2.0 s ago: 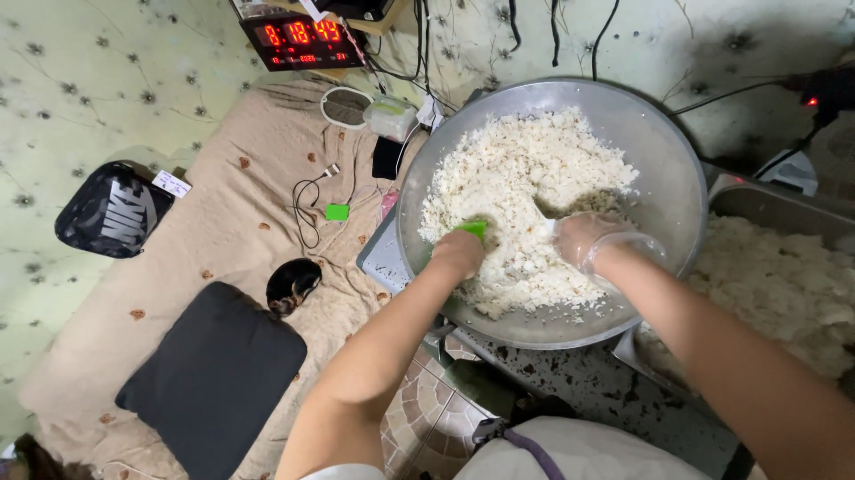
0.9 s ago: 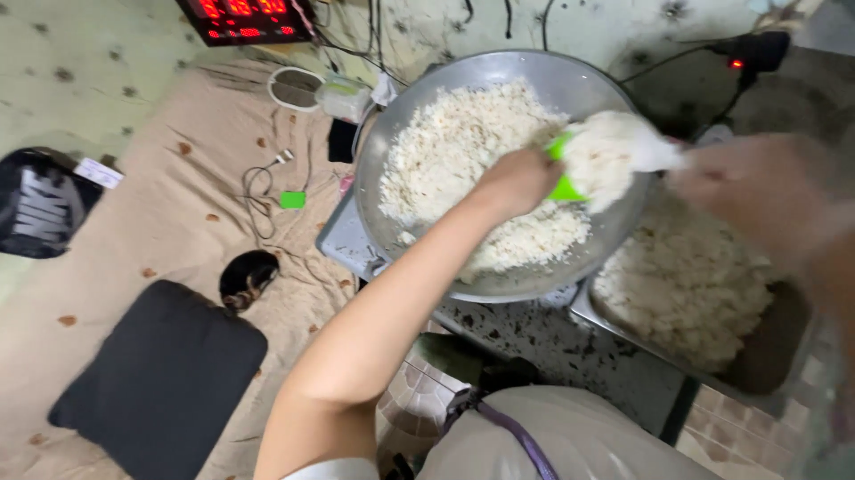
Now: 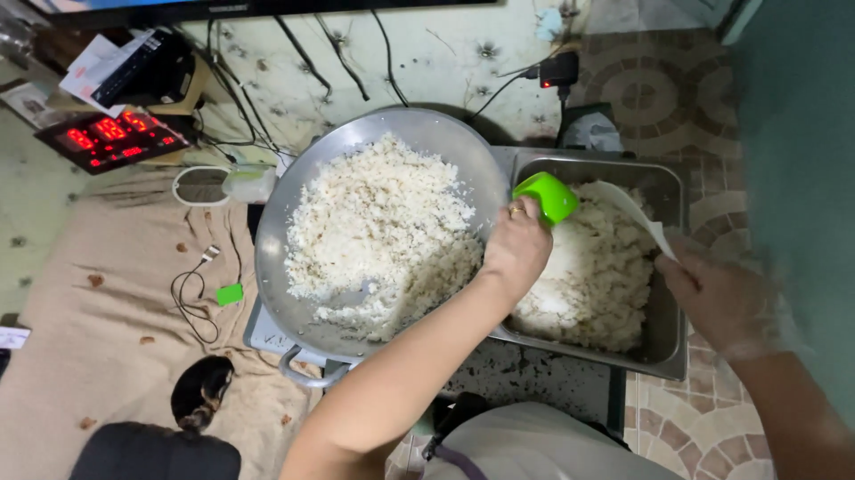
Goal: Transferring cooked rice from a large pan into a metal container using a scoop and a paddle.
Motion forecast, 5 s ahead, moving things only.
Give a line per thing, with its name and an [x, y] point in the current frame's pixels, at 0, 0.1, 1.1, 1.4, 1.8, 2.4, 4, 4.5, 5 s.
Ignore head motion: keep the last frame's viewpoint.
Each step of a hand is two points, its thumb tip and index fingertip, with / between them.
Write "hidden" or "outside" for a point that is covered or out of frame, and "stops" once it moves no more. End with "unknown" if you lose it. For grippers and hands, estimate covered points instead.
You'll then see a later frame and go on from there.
green plastic cup scoop: [545, 197] [548, 202] [504, 220] [482, 229] [449, 229] [380, 252] hidden hidden hidden
white rice paddle: [639, 217] [639, 224] [568, 302] [600, 266] [619, 272] [630, 273] hidden hidden hidden
green cloth: [409, 409] [409, 409] [409, 409] [409, 409] [409, 409] [409, 409] [409, 409] outside [317, 394]
left hand: [527, 236]/[530, 217] [529, 233]/[530, 219] [501, 247]/[487, 268] [470, 260]/[468, 286] [431, 265]/[434, 291] [365, 294]/[382, 306] [410, 449]/[385, 419] outside [296, 379]/[285, 362]
right hand: [663, 266]/[669, 265] [665, 276]/[667, 248] [645, 353]/[599, 308] [650, 299]/[633, 286] [658, 297]/[646, 282] [636, 287]/[648, 281] unknown

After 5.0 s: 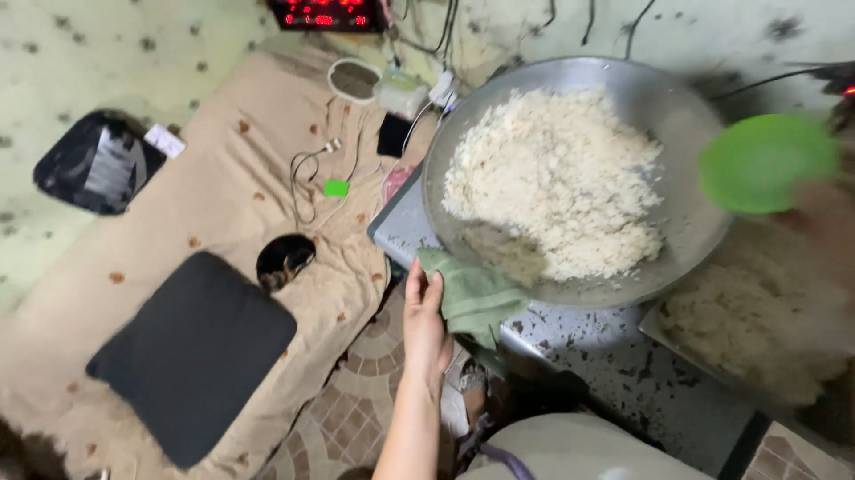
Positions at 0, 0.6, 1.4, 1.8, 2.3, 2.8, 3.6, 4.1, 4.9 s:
green plastic cup scoop: hidden [613, 76] [583, 174] [569, 227] [608, 183] outside [812, 194] outside outside
large metal wok: [583, 180] [571, 199] [575, 198] [578, 202] [567, 192] [557, 190] stops
green cloth: [470, 296] [458, 288] [455, 280] [462, 293] [463, 289] [463, 287] stops
left hand: [433, 277]/[419, 259] [446, 277]/[413, 268] [445, 279]/[413, 263] [446, 276]/[417, 265] [440, 271]/[407, 260] stops

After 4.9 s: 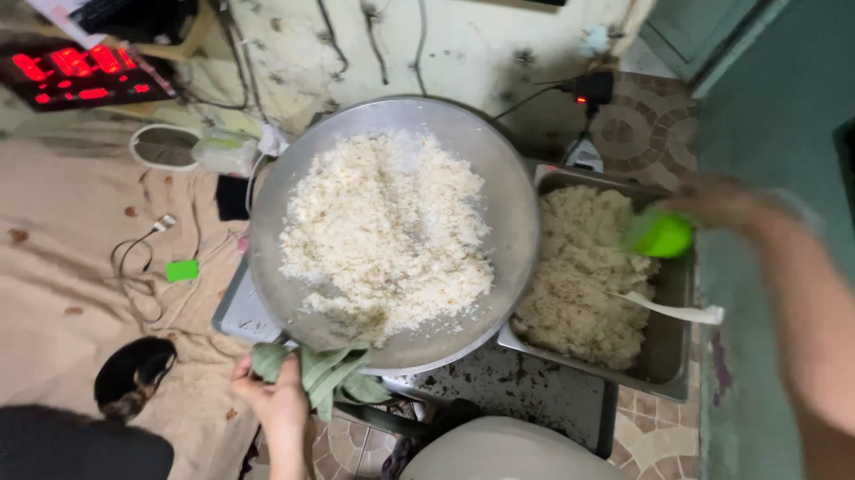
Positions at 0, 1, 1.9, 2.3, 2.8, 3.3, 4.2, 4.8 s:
green plastic cup scoop: [660, 233] [376, 167] [420, 187] [442, 222] [447, 241] [531, 184] [590, 222] [485, 233]
right hand: [661, 202]/[673, 190] [366, 165]/[345, 133] [409, 209]/[390, 192] [431, 245]/[415, 222] [428, 246]/[426, 235] [537, 174]/[525, 167] [605, 249]/[619, 259] [504, 246]/[510, 249]

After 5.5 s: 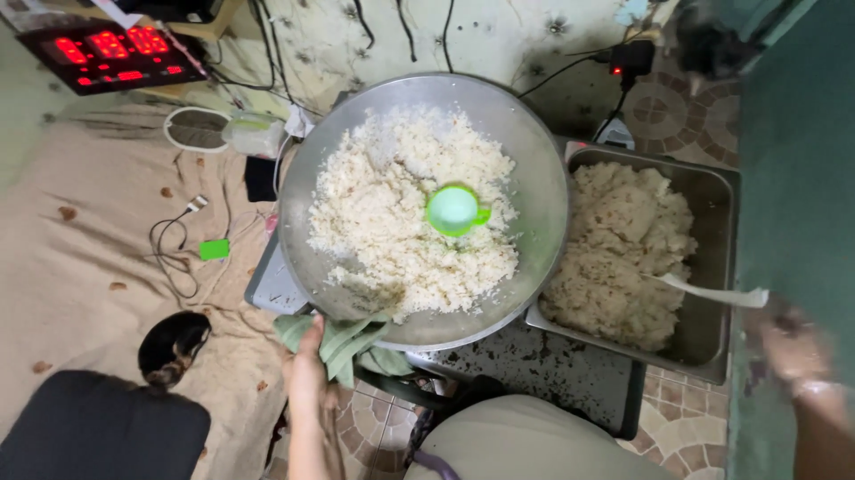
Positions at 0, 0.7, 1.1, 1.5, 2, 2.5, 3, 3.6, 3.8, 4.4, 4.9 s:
green plastic cup scoop: [454, 209] [454, 209] [454, 209] [454, 209] [379, 231] [270, 155] [280, 211] [403, 233] [410, 240] [424, 257] [466, 214]
large metal wok: [423, 212] [389, 235] [371, 235] [372, 234] [374, 244] [373, 240] [384, 241] [372, 239] [367, 240] stops
green cloth: [338, 344] [302, 369] [292, 378] [302, 378] [306, 381] [305, 375] [310, 376] [299, 373] [295, 374] stops
rectangular steel container: [636, 259] [599, 273] [570, 278] stops
left hand: [324, 318]/[303, 322] [286, 355]/[281, 355] [277, 364]/[269, 362] [283, 362]/[277, 359] [280, 366]/[258, 394] [279, 359]/[260, 370] [285, 360]/[261, 391] [271, 363]/[260, 375] [269, 356]/[263, 366] [273, 357]/[266, 365] [271, 365]/[258, 369]
right hand: [762, 309]/[761, 337] [667, 308]/[672, 324] [711, 299]/[691, 289] [442, 235]/[451, 229] [377, 215]/[395, 212] [278, 171]/[270, 137] [277, 224]/[271, 203] [424, 247]/[387, 241] [423, 262]/[394, 244] [407, 260]/[406, 238] [464, 195]/[455, 180]

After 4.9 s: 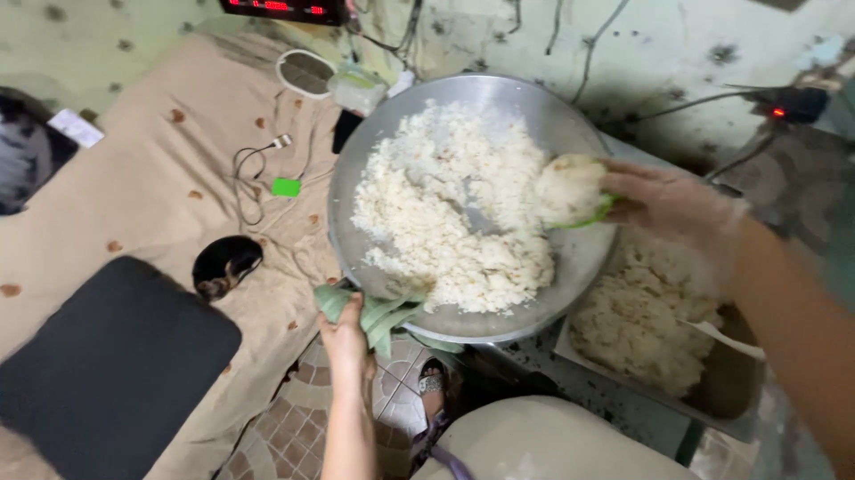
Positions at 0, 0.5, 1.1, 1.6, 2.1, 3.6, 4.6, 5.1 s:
green plastic cup scoop: [588, 207] [697, 253] [665, 254] [756, 245] [512, 233] [514, 213] stops
white rice paddle: [728, 340] [728, 340] [728, 340] [728, 340] [728, 340] [704, 306] [703, 350] [677, 236]
left hand: [359, 295]/[340, 296] [365, 294]/[338, 293] [365, 298]/[328, 308] [365, 298]/[341, 301] [364, 291]/[342, 293] [359, 295]/[348, 310] [357, 295]/[355, 308] [355, 298]/[331, 318]
right hand: [606, 183]/[591, 169] [689, 268]/[713, 253] [700, 296]/[665, 279] [785, 259]/[790, 257] [557, 239]/[553, 212] [767, 382]/[738, 310] [782, 398]/[754, 365] [791, 275]/[706, 235]

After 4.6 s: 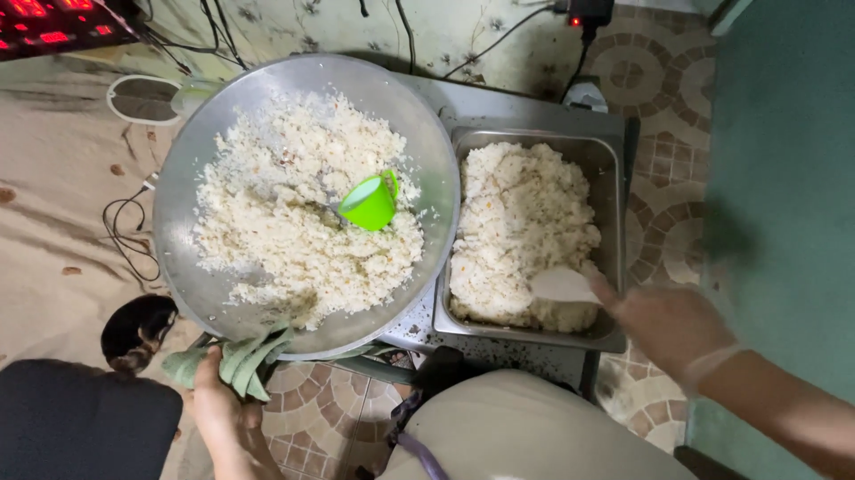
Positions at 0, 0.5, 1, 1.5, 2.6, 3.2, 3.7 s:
green plastic cup scoop: [369, 201] [369, 201] [369, 201] [369, 201] [369, 201] [369, 201] [346, 212]
white rice paddle: [569, 287] [525, 180] [572, 179] [484, 265] [592, 285] [580, 293] hidden
large metal wok: [306, 205] [311, 210] [311, 208] [315, 205] [313, 208] [326, 207] [323, 218]
green cloth: [232, 361] [234, 365] [238, 360] [240, 361] [242, 363] [263, 357] [259, 357]
left hand: [212, 350]/[218, 362] [215, 352]/[204, 378] [215, 350]/[197, 384] [219, 351]/[196, 376] [222, 351]/[217, 365] [238, 345]/[227, 351] [225, 350]/[217, 359]
right hand: [638, 312]/[609, 289] [626, 189]/[549, 172] [623, 223]/[606, 174] [567, 312]/[514, 260] [638, 302]/[634, 291] [419, 170]/[438, 177] [366, 189]/[390, 197]

